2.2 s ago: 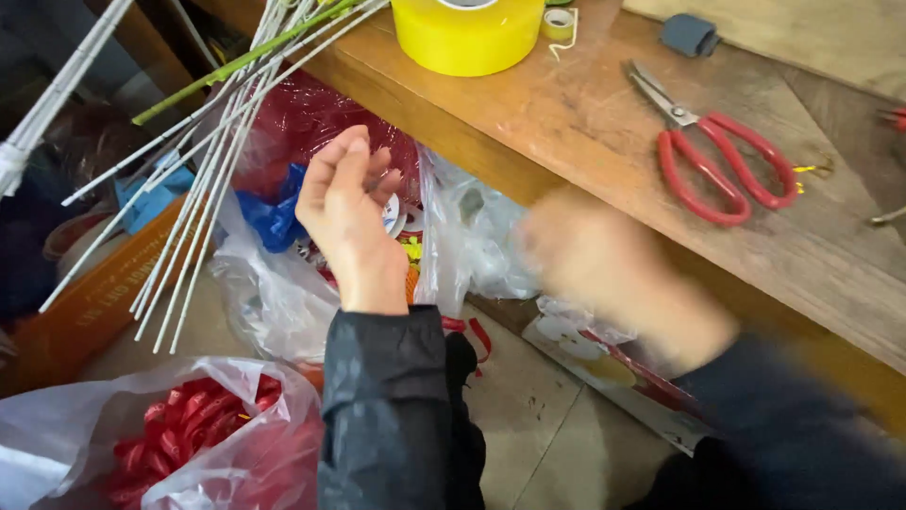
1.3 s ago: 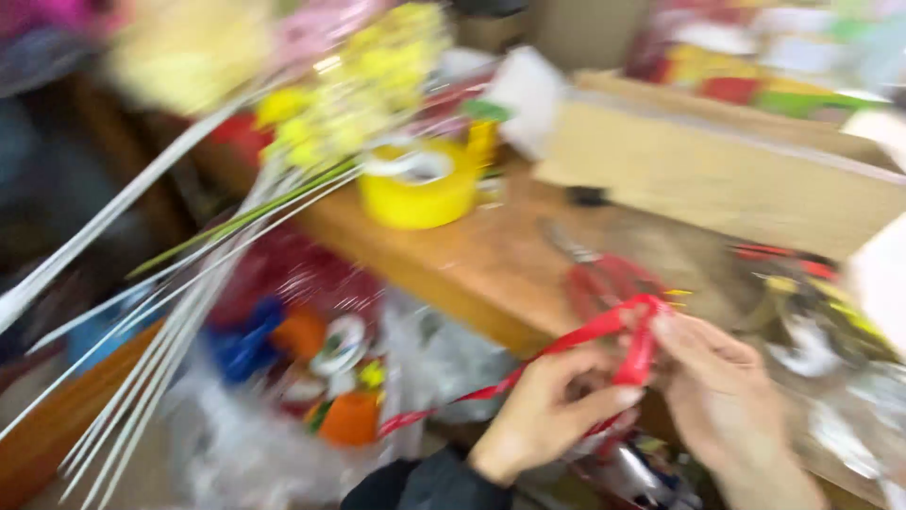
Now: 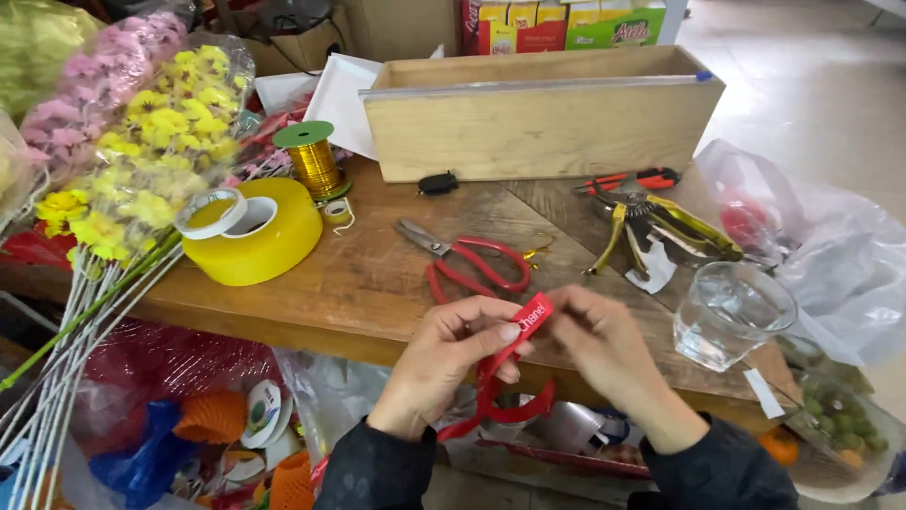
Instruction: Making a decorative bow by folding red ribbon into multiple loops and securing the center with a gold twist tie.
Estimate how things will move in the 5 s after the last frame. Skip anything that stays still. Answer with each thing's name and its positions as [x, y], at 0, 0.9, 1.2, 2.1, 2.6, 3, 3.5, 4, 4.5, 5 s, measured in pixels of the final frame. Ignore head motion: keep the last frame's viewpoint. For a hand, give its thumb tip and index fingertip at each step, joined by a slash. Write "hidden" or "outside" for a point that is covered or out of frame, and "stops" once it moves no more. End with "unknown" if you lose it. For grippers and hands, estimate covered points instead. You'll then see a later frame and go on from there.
red printed ribbon: [510, 347] [513, 343] [498, 324] [505, 316] [511, 320] [510, 320] [512, 327] [567, 286] [434, 377] [475, 462]
left hand: [516, 328]/[527, 319] [521, 336]/[522, 339] [499, 321]/[499, 322] [502, 324]/[499, 324] [502, 330]/[510, 317] [502, 331]/[510, 303] [508, 336]/[513, 302] [509, 348]/[499, 292] [257, 318]/[273, 305] [470, 378]/[491, 450]
right hand: [543, 316]/[528, 319] [529, 318]/[529, 333] [510, 337]/[500, 320] [513, 321]/[506, 326] [517, 318]/[517, 331] [514, 317]/[507, 317] [511, 324]/[496, 319] [583, 265]/[574, 266] [523, 380]/[516, 387] [462, 497]/[472, 491]

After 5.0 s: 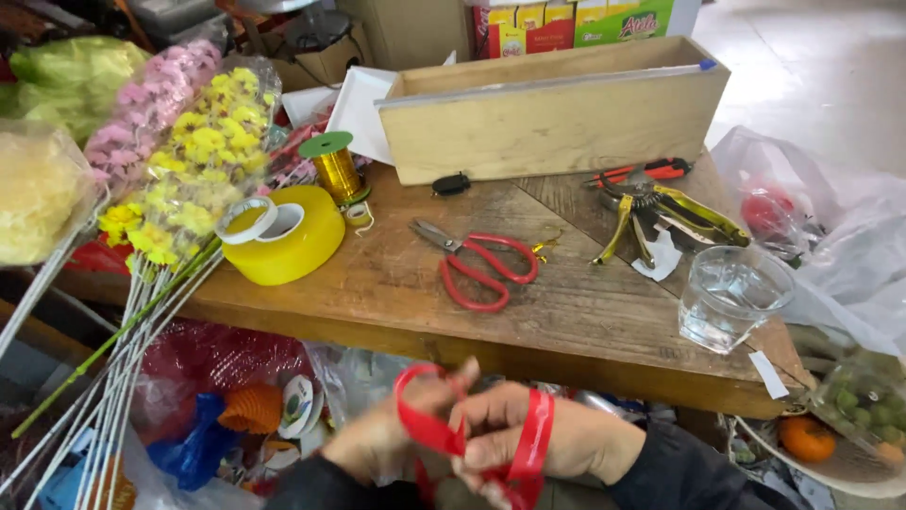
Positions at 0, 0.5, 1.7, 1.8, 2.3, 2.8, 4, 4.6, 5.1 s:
red printed ribbon: [481, 439] [501, 443] [525, 332] [528, 333] [531, 329] [532, 327] [560, 330] [575, 327] [560, 327]
left hand: [476, 364]/[498, 431] [512, 382]/[522, 385] [506, 348]/[503, 302] [510, 350]/[508, 304] [517, 350]/[512, 297] [520, 351]/[515, 301] [492, 330]/[498, 299] [510, 352]/[499, 348] [487, 334]/[490, 313]
right hand: [465, 466]/[476, 464] [467, 500]/[464, 497] [525, 331]/[515, 323] [526, 331]/[513, 319] [532, 328]/[517, 314] [528, 327]/[517, 312] [546, 338]/[545, 335] [563, 334]/[561, 319] [552, 341]/[547, 334]

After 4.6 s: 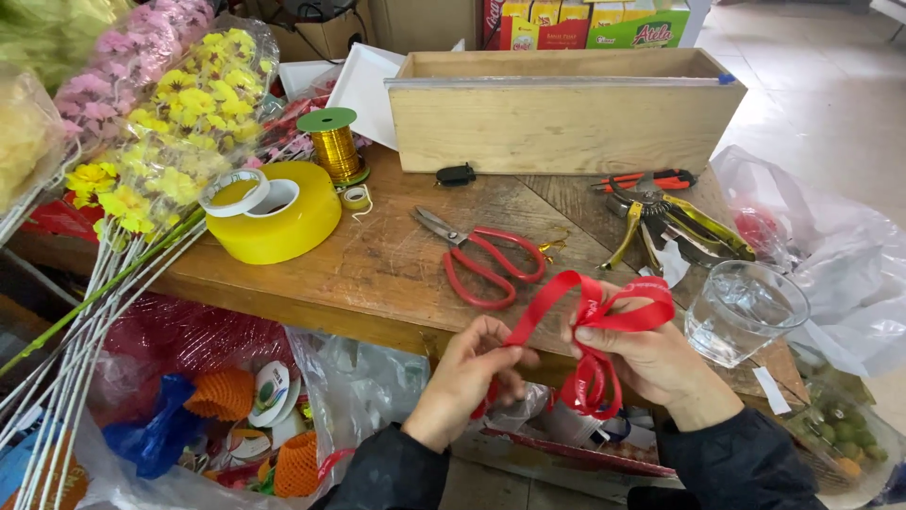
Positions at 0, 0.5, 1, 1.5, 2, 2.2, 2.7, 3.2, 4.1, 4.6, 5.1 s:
red printed ribbon: [589, 329] [575, 329] [561, 337] [559, 335] [566, 341] [578, 334] [553, 334] [551, 331] [549, 338] [618, 289] [650, 272]
left hand: [518, 351]/[506, 345] [501, 330]/[506, 309] [529, 357]/[537, 307] [511, 349]/[523, 305] [403, 354]/[433, 356] [424, 353]/[437, 343] [516, 364]/[526, 312] [529, 358]/[536, 307] [519, 359]/[539, 311] [453, 337]/[448, 273] [330, 293]/[269, 275]
right hand: [576, 335]/[574, 320] [563, 341]/[557, 334] [552, 336]/[547, 331] [548, 343]/[544, 330] [587, 346]/[592, 351] [572, 350]/[581, 353] [546, 345]/[532, 336] [543, 337]/[524, 313] [533, 340]/[526, 318] [618, 278]/[626, 279] [661, 255]/[665, 243]

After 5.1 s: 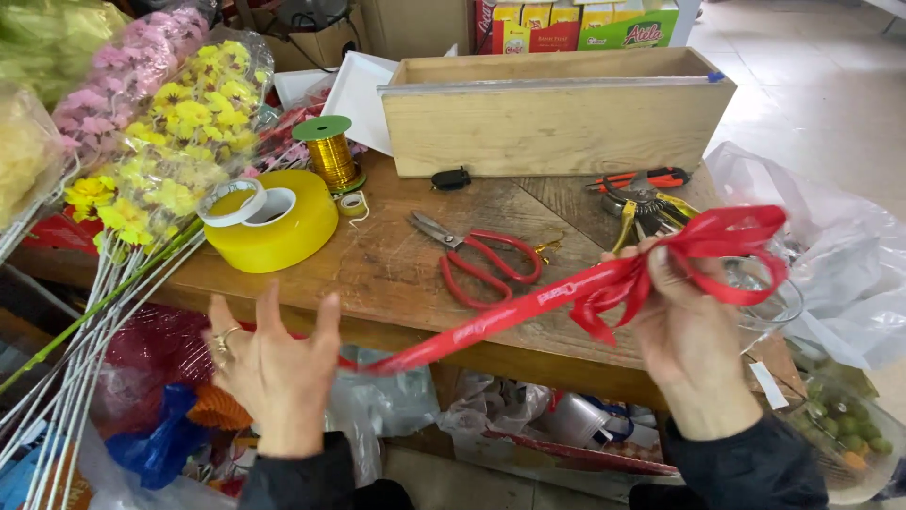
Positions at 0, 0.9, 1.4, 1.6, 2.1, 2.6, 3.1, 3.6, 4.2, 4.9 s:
red printed ribbon: [644, 272] [643, 284] [620, 291] [634, 288] [599, 312] [535, 370] [536, 373] [535, 373] [542, 373] [604, 404]
left hand: [327, 301]/[267, 285] [425, 332]/[451, 324] [512, 362]/[556, 336] [483, 357]/[506, 342] [403, 345]/[403, 352] [464, 358]/[456, 324] [498, 382]/[498, 341] [511, 391]/[513, 342] [510, 394]/[517, 345] [449, 380]/[463, 358]
right hand: [654, 255]/[657, 243] [647, 273]/[650, 266] [622, 281]/[627, 272] [640, 277]/[644, 267] [596, 301]/[595, 291] [521, 376]/[514, 371] [526, 371]/[517, 357] [520, 376]/[505, 370] [519, 375]/[514, 361] [576, 418]/[576, 420]

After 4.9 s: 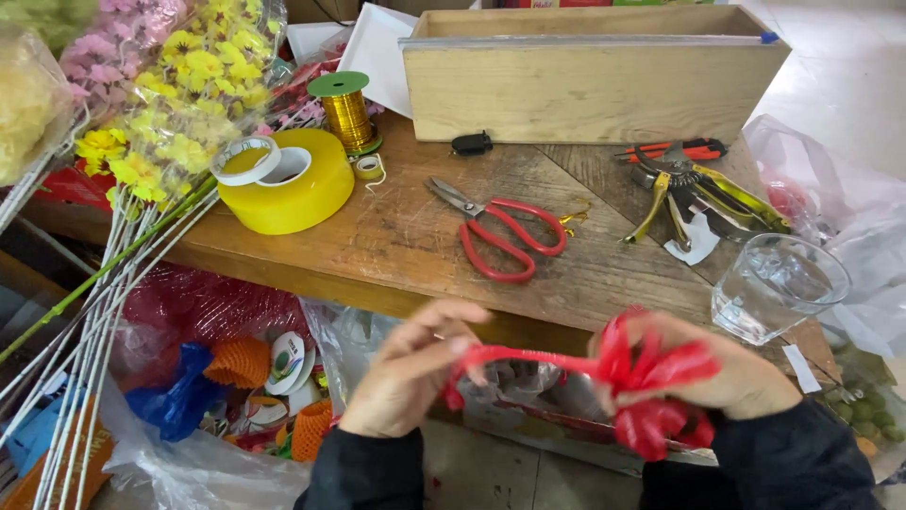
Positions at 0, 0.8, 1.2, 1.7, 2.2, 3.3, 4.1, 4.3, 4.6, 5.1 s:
red printed ribbon: [634, 377] [572, 339] [564, 344] [560, 345] [627, 275] [604, 310] [567, 330] [568, 329] [570, 331] [572, 343]
left hand: [473, 347]/[488, 325] [525, 365]/[523, 295] [533, 366]/[533, 299] [521, 365]/[536, 305] [535, 348]/[570, 339] [497, 290]/[479, 272] [521, 331]/[527, 295] [531, 336]/[539, 295] [540, 336]/[544, 291] [528, 338]/[539, 296]
right hand: [603, 390]/[601, 392] [554, 343]/[544, 330] [541, 346]/[522, 334] [535, 344]/[529, 330] [615, 271]/[623, 256] [560, 312]/[566, 296] [549, 332]/[540, 322] [547, 329]/[532, 320] [547, 325]/[532, 315] [545, 335]/[531, 308]

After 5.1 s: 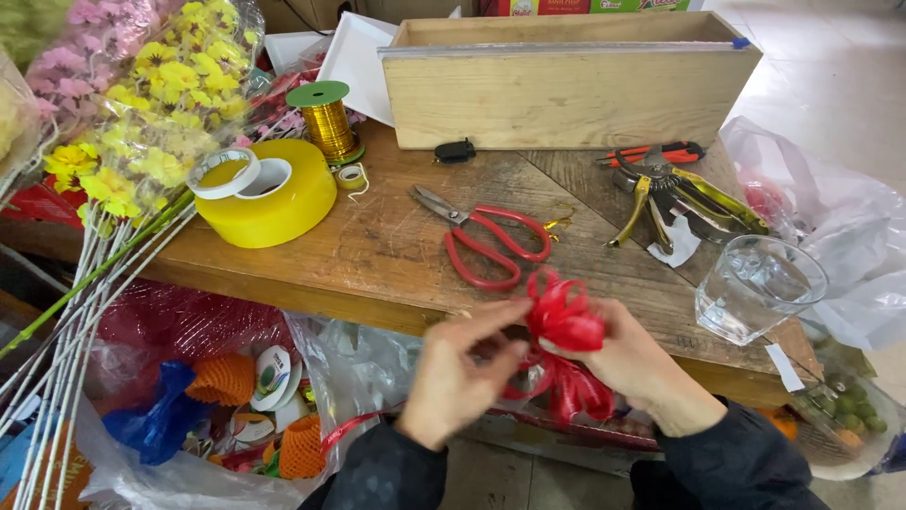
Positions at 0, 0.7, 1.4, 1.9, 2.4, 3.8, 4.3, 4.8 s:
red printed ribbon: [562, 347] [601, 348] [563, 340] [558, 338] [590, 299] [608, 309] [575, 330] [556, 341]
left hand: [517, 344]/[527, 302] [462, 343]/[467, 317] [524, 353]/[530, 306] [527, 348]/[533, 301] [501, 320]/[494, 287] [464, 292]/[449, 285] [495, 329]/[495, 300] [523, 352]/[523, 309]
right hand: [534, 340]/[520, 313] [585, 354]/[577, 347] [544, 338]/[531, 332] [535, 332]/[526, 315] [573, 295]/[575, 282] [576, 304]/[579, 287] [551, 330]/[549, 314] [539, 336]/[529, 320]

